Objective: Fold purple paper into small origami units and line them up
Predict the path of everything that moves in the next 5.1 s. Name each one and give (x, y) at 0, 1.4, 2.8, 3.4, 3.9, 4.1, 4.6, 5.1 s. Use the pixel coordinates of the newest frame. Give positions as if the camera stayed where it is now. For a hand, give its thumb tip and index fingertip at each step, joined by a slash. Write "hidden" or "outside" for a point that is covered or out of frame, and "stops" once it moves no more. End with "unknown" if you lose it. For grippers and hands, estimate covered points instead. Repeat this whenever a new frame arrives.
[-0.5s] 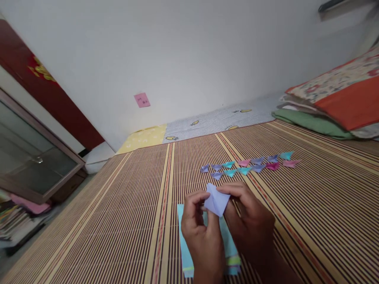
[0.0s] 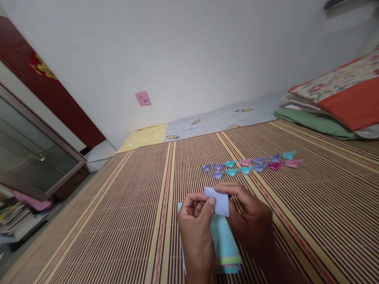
folded purple origami paper: (218, 202) (221, 202) (214, 208) (216, 211) (220, 209) (224, 213) (217, 203) (214, 204)
left hand: (214, 197)/(206, 201) (214, 195)/(210, 199) (211, 196)/(200, 195) (220, 201)/(211, 195) (232, 216)/(226, 213) (224, 208)/(222, 216) (215, 198)/(209, 207) (214, 198)/(209, 200)
right hand: (227, 195)/(216, 192) (221, 188)/(221, 194) (215, 196)/(215, 201) (218, 198)/(219, 208) (221, 194)/(223, 203) (222, 195)/(224, 204) (218, 196)/(216, 193) (217, 197)/(223, 211)

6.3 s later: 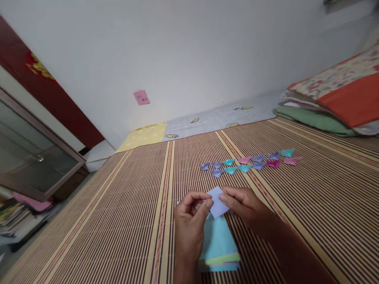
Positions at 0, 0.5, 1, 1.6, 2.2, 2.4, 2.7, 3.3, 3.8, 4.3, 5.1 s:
folded purple origami paper: (217, 202) (216, 202) (215, 199) (210, 206) (211, 213) (211, 210) (210, 209) (212, 206) (212, 210) (215, 216) (229, 209)
left hand: (214, 199)/(209, 198) (212, 196)/(204, 195) (210, 195)/(212, 202) (205, 194)/(202, 201) (209, 198)/(205, 205) (209, 196)/(205, 203) (211, 196)/(207, 204) (211, 193)/(209, 202) (211, 197)/(208, 206) (216, 200)/(207, 201) (223, 215)/(221, 205)
right hand: (218, 195)/(226, 211) (211, 197)/(223, 208) (214, 192)/(216, 203) (220, 196)/(213, 195) (223, 216)/(207, 212) (220, 214)/(207, 219) (213, 213)/(207, 219) (212, 206)/(212, 213) (212, 205)/(217, 213) (214, 201)/(214, 204) (224, 187)/(228, 196)

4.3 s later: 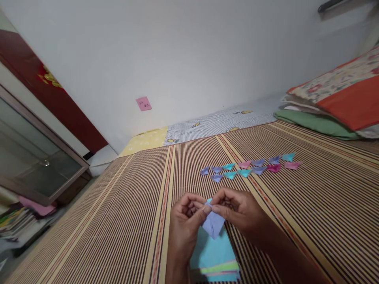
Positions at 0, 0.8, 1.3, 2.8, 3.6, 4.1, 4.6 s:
folded purple origami paper: (213, 222) (226, 215) (224, 215) (209, 207) (211, 205) (212, 205) (214, 208)
left hand: (213, 205)/(205, 206) (220, 221)/(218, 210) (221, 219)/(224, 212) (206, 200)/(203, 209) (206, 199)/(207, 193) (208, 197)/(205, 188) (211, 199)/(211, 199)
right hand: (211, 206)/(212, 210) (221, 192)/(226, 202) (218, 194)/(222, 204) (212, 201)/(219, 211) (213, 196)/(219, 205) (214, 195)/(219, 202) (215, 198)/(215, 189)

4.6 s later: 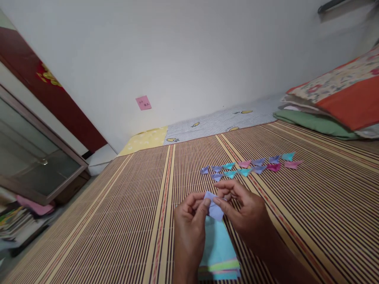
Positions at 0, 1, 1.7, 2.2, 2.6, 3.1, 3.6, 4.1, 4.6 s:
folded purple origami paper: (214, 207) (210, 203) (208, 200) (217, 208) (224, 205) (225, 208) (204, 198) (210, 208) (221, 208)
left hand: (211, 197)/(212, 197) (205, 195)/(205, 200) (203, 194)/(205, 199) (213, 196)/(205, 184) (217, 198)/(218, 204) (220, 200)/(222, 209) (197, 193)/(197, 200) (209, 199)/(210, 207) (202, 195)/(217, 200)
right hand: (216, 196)/(215, 188) (217, 196)/(214, 201) (215, 193)/(219, 207) (213, 195)/(213, 202) (220, 188)/(222, 198) (219, 190)/(222, 200) (216, 191)/(224, 163) (214, 195)/(204, 182) (222, 192)/(224, 204)

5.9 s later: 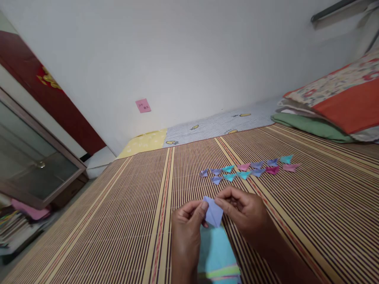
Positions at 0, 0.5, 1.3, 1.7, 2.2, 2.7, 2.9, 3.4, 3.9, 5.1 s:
folded purple origami paper: (213, 211) (217, 216) (211, 217) (214, 214) (219, 216) (218, 214) (216, 216) (217, 217) (217, 218) (218, 221)
left hand: (209, 201)/(212, 208) (215, 203)/(220, 217) (209, 201)/(210, 213) (216, 204)/(217, 214) (217, 204)/(223, 221) (222, 212)/(228, 216) (215, 207)/(224, 219) (219, 210)/(223, 217) (220, 212)/(227, 217) (220, 212)/(226, 224)
right hand: (215, 198)/(217, 205) (221, 204)/(211, 206) (226, 216)/(207, 213) (219, 215)/(215, 226) (219, 216)/(224, 227) (222, 213)/(228, 225) (223, 216)/(229, 226) (222, 216)/(226, 227) stops

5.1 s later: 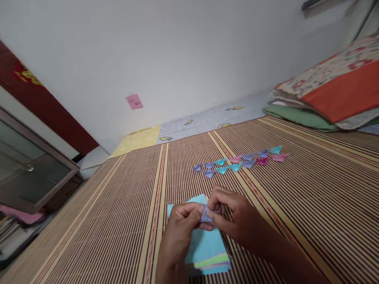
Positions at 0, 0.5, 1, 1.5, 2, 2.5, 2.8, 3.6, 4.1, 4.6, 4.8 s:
folded purple origami paper: (207, 214) (207, 214) (207, 212) (202, 202) (202, 202) (209, 204) (210, 205) (211, 203) outside hidden hidden
left hand: (208, 205)/(215, 217) (208, 205)/(217, 217) (210, 206)/(217, 213) (201, 196)/(207, 211) (200, 196)/(206, 210) (206, 198)/(213, 206) (208, 199)/(204, 187) (208, 198)/(216, 217) outside unknown
right hand: (210, 210)/(214, 218) (211, 210)/(215, 216) (209, 208)/(208, 206) (207, 204)/(214, 212) (207, 202)/(213, 216) (207, 196)/(211, 205) (208, 194)/(210, 207) (213, 191)/(216, 205) (229, 269)/outside unknown

